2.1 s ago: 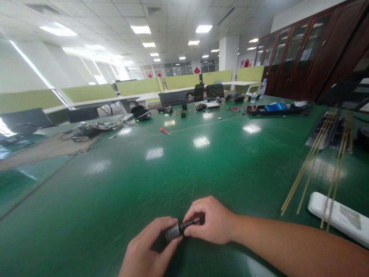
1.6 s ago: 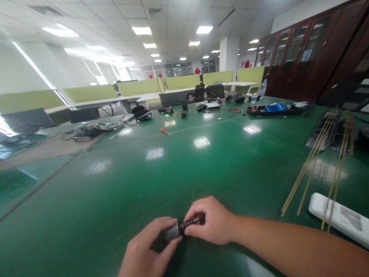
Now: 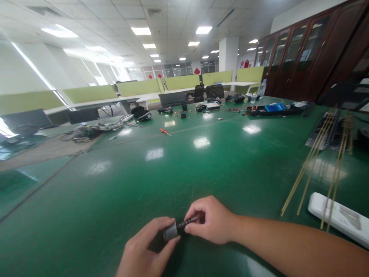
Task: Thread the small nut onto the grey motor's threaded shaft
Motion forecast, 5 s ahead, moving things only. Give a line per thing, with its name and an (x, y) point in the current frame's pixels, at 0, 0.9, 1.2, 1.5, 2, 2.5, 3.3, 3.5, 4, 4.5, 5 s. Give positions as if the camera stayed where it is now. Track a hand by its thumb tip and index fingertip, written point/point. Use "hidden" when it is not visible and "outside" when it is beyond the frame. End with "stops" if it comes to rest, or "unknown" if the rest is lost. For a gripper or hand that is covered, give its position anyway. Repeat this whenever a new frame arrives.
grey motor with threaded shaft: (172, 232) (170, 231) (169, 231) (168, 231) (167, 231) (167, 230) (166, 230) stops
left hand: (176, 234)/(173, 226) (174, 235)/(171, 225) (172, 235)/(170, 225) (172, 235)/(169, 225) (171, 235)/(168, 225) (171, 235)/(167, 224) (170, 234)/(166, 223) stops
right hand: (186, 232)/(185, 227) (187, 230)/(186, 226) (187, 229)/(186, 225) (187, 229)/(187, 225) (187, 228)/(187, 225) (186, 228)/(187, 224) (187, 226)/(188, 222) (187, 226)/(188, 222) (188, 225)/(190, 221) stops

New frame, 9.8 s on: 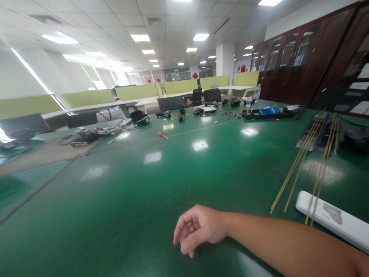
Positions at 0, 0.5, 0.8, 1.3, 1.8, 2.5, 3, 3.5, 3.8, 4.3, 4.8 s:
right hand: (184, 258)/(176, 246) (184, 263)/(176, 247) (180, 257)/(176, 237) (184, 230)/(178, 211) (184, 225)/(177, 220) (186, 225)/(179, 222) (185, 229)/(181, 224) (186, 229)/(182, 225) (184, 230)/(183, 225) stops

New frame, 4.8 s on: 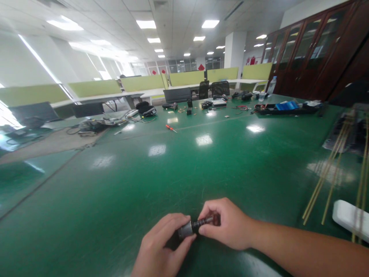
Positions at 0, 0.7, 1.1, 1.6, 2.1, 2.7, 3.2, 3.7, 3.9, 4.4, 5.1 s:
left hand: (189, 232)/(190, 224) (187, 232)/(188, 223) (187, 232)/(188, 222) (187, 231)/(188, 222) (186, 232)/(187, 222) (185, 232)/(187, 223) (185, 233)/(186, 223) (185, 233)/(186, 223) (185, 232)/(186, 223) (184, 233)/(185, 223) (183, 233)/(183, 222)

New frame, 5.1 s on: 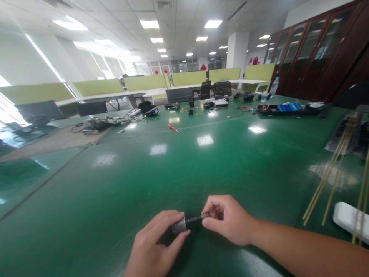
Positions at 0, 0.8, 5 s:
right hand: (204, 225)/(206, 221) (205, 223)/(207, 220) (210, 269)/(197, 255)

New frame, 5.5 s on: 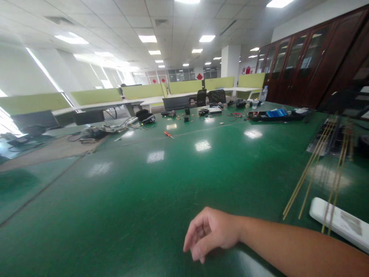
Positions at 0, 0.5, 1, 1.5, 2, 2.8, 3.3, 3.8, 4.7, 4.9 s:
grey motor with threaded shaft: hidden (142, 222) (175, 224) (178, 227) stops
right hand: (196, 264)/(186, 254) (190, 232)/(190, 224) (195, 228)/(189, 210) (193, 232)/(186, 219) (190, 232)/(187, 225) (191, 230)/(188, 226) stops

